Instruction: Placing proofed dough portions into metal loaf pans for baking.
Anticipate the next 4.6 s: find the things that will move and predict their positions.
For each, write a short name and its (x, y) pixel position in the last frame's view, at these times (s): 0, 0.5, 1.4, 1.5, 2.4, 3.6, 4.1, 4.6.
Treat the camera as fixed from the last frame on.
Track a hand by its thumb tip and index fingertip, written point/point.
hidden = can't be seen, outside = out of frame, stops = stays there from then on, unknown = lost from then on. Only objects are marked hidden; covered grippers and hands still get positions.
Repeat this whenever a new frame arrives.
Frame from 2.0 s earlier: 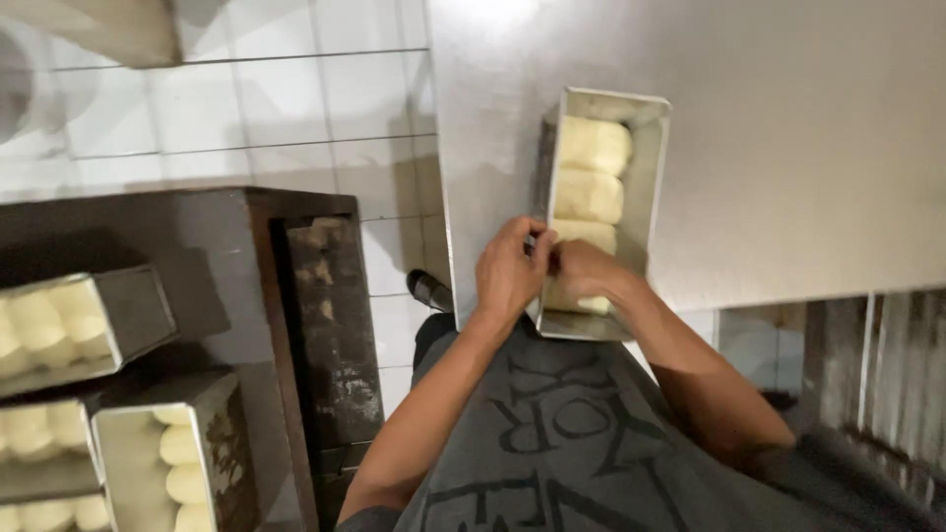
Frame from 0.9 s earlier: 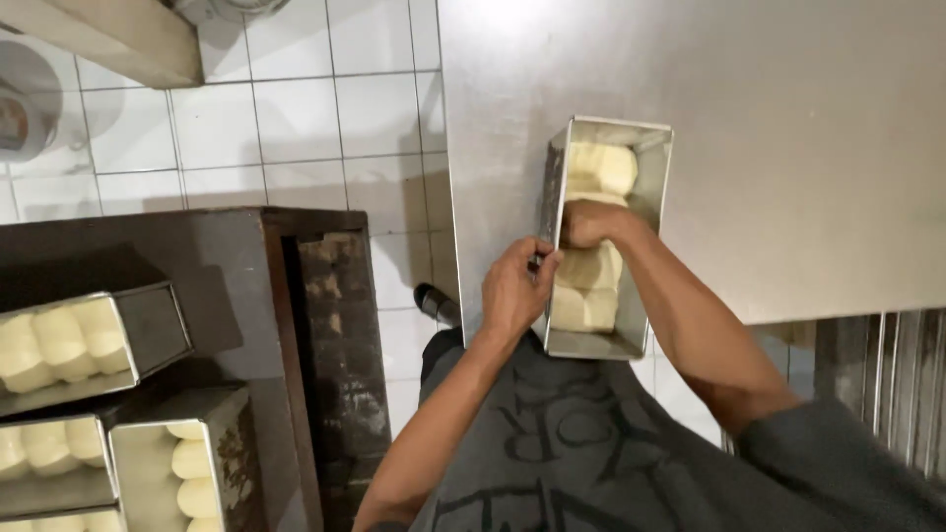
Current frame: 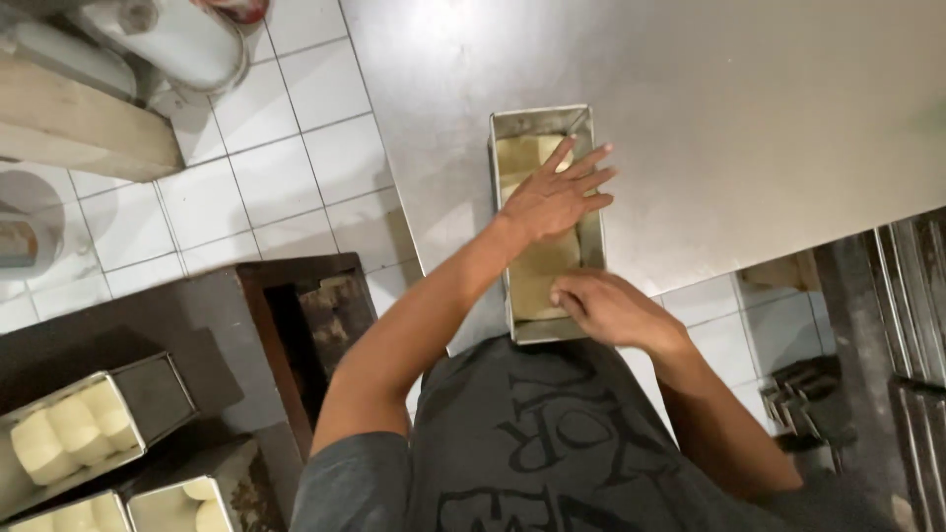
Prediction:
metal loaf pan with dough: (550, 226) (544, 214) (499, 190) (502, 196) (507, 202) (518, 198) (530, 212) (521, 204)
left hand: (567, 203)/(611, 186) (516, 184)/(514, 173) (472, 237)/(462, 227) (471, 237)/(461, 227) (478, 243)/(468, 236) (491, 247)/(479, 246) stops
right hand: (556, 301)/(560, 303) (596, 277)/(596, 284) (487, 149)/(492, 153) (497, 149)/(499, 148) (516, 214)/(532, 215) (504, 236)/(511, 239) (514, 171)/(514, 170) (509, 149)/(513, 148)

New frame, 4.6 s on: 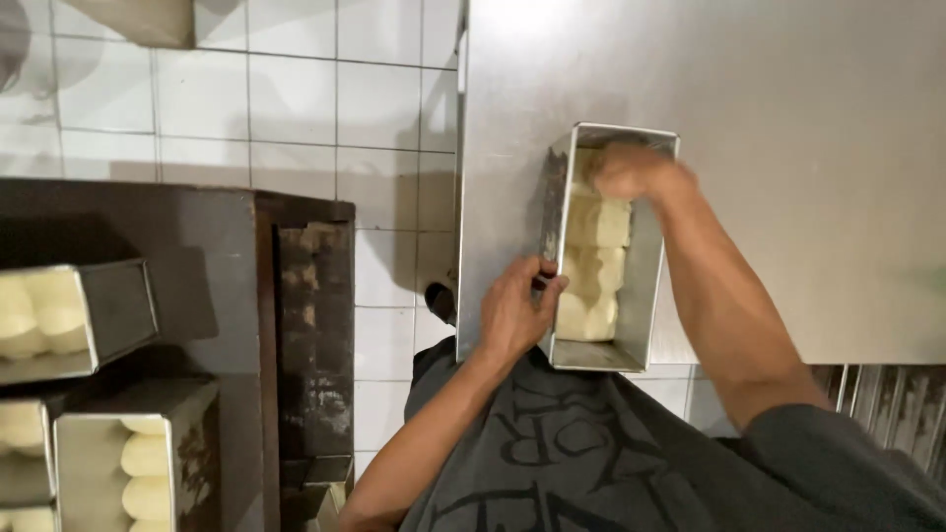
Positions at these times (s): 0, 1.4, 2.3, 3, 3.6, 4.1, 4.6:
metal loaf pan with dough: (610, 247) (625, 255) (623, 251) (633, 262) (607, 244) stops
left hand: (560, 276)/(547, 267) (571, 283)/(556, 275) (570, 284)/(558, 277) (608, 247)/(630, 212) (614, 204)/(616, 197) (562, 272)/(559, 252) (559, 272)/(553, 256)
right hand: (588, 176)/(588, 174) (567, 340)/(559, 337) (582, 202)/(580, 196) (574, 293)/(571, 289) (622, 313)/(617, 321) (622, 216)/(613, 216) (571, 202)/(573, 203)

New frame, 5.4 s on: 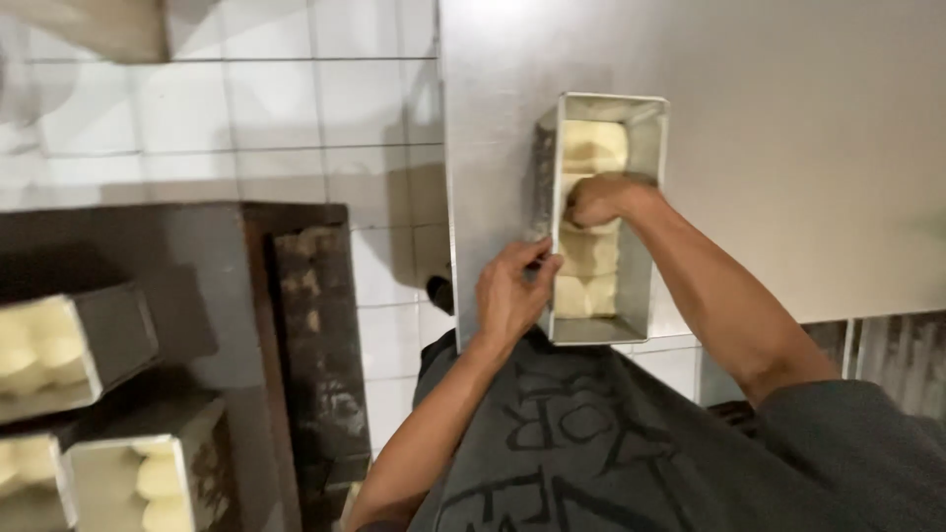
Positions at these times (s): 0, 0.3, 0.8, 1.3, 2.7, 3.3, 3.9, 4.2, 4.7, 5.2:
metal loaf pan with dough: (606, 219) (599, 225) (613, 229) (617, 242) (619, 233) (631, 251) (631, 255) (631, 260) (629, 251) (635, 285)
left hand: (558, 264)/(550, 247) (558, 265)/(547, 248) (565, 270)/(553, 251) (560, 272)/(551, 256) (571, 271)/(560, 258) (570, 272)/(560, 260) (572, 270)/(562, 260) (569, 266)/(558, 258) (571, 272)/(560, 262) (579, 282)/(565, 273)
right hand: (572, 210)/(579, 207) (577, 287)/(590, 289) (566, 317)/(563, 315) (565, 230)/(566, 228) (586, 313)/(598, 309) (555, 302)/(545, 286) (588, 195)/(575, 195) (594, 160)/(592, 168) (575, 259)/(580, 257) (577, 332)/(576, 331)

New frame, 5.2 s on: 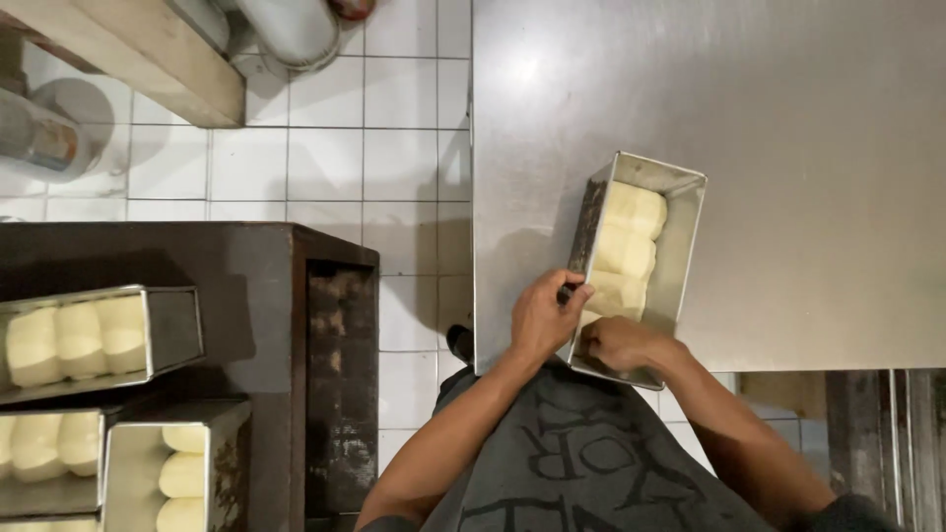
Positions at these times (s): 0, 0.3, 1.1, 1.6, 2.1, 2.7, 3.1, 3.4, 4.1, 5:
metal loaf pan with dough: (637, 269) (635, 268) (640, 152) (661, 97) (672, 87) (691, 73) stops
metal loaf pan with dough: (167, 480) (167, 480) (167, 480) (187, 495) (284, 471) (518, 241) (599, 241) (602, 234) (588, 229) (589, 228)
left hand: (590, 285)/(578, 278) (592, 293)/(580, 285) (385, 356)/(376, 358) (210, 474)/(230, 466) (322, 479)/(326, 462) (495, 287)/(502, 283) (566, 263)/(543, 266) (565, 276)/(545, 258) (550, 281)/(546, 265) (555, 286)/(551, 274)
right hand: (591, 350)/(591, 352) (578, 342)/(577, 339) (647, 195)/(655, 174) (678, 120)/(684, 105) unknown

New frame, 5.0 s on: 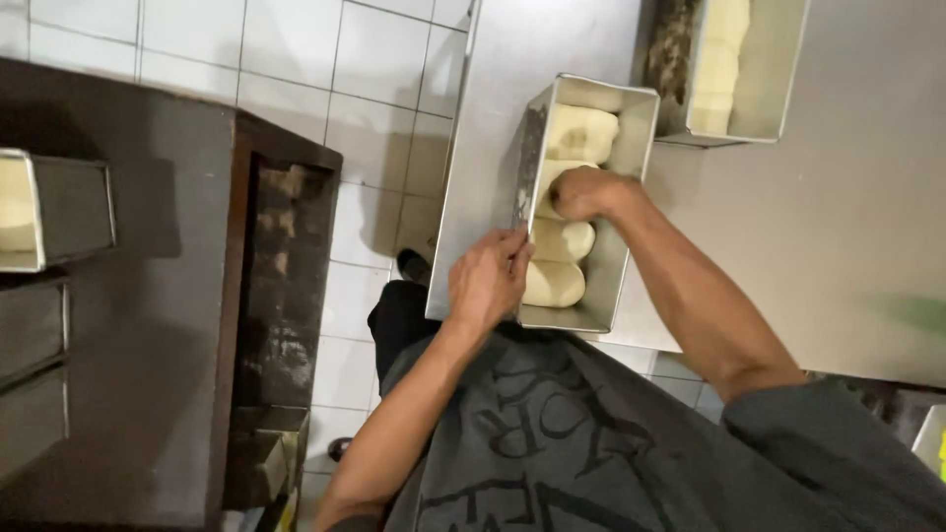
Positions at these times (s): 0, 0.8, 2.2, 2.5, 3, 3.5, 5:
metal loaf pan with dough: (584, 204) (572, 205) (569, 187) (567, 194) (584, 203) (595, 211) (605, 205)
left hand: (532, 256)/(530, 241) (533, 255)/(527, 237) (532, 255)/(529, 240) (531, 250)/(530, 236) (539, 257)/(534, 240) (542, 257)/(535, 239) (580, 233)/(616, 188)
right hand: (562, 213)/(571, 215) (539, 294)/(534, 288) (573, 150)/(584, 139) (561, 190)/(574, 185) (563, 289)/(572, 292) (552, 311)/(549, 308) (624, 170)/(620, 177)

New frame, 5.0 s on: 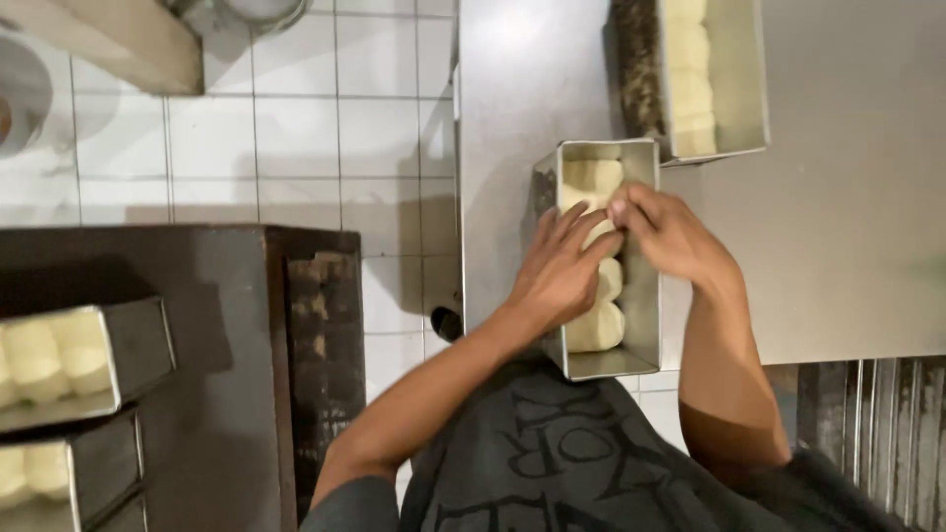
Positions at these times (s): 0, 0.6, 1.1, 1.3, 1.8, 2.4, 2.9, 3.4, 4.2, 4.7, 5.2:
metal loaf pan with dough: (606, 257) (561, 262) (579, 272) (579, 276) (573, 268) (577, 266) (577, 269) (587, 270) stops
left hand: (592, 275)/(616, 228) (592, 231)/(605, 217) (536, 279)/(525, 264) (537, 291)/(526, 279) (534, 281)/(523, 272) (536, 290)/(524, 279) (538, 286)/(526, 275) (544, 282)/(530, 273) stops
right hand: (620, 208)/(618, 214) (713, 276)/(704, 276) (617, 226)/(608, 232) (576, 236)/(563, 231) (548, 200)/(547, 201) (558, 219)/(564, 223) (566, 275)/(570, 274) (590, 339)/(589, 340) (545, 305)/(533, 298) (541, 248)/(543, 243) (552, 207)/(547, 202)

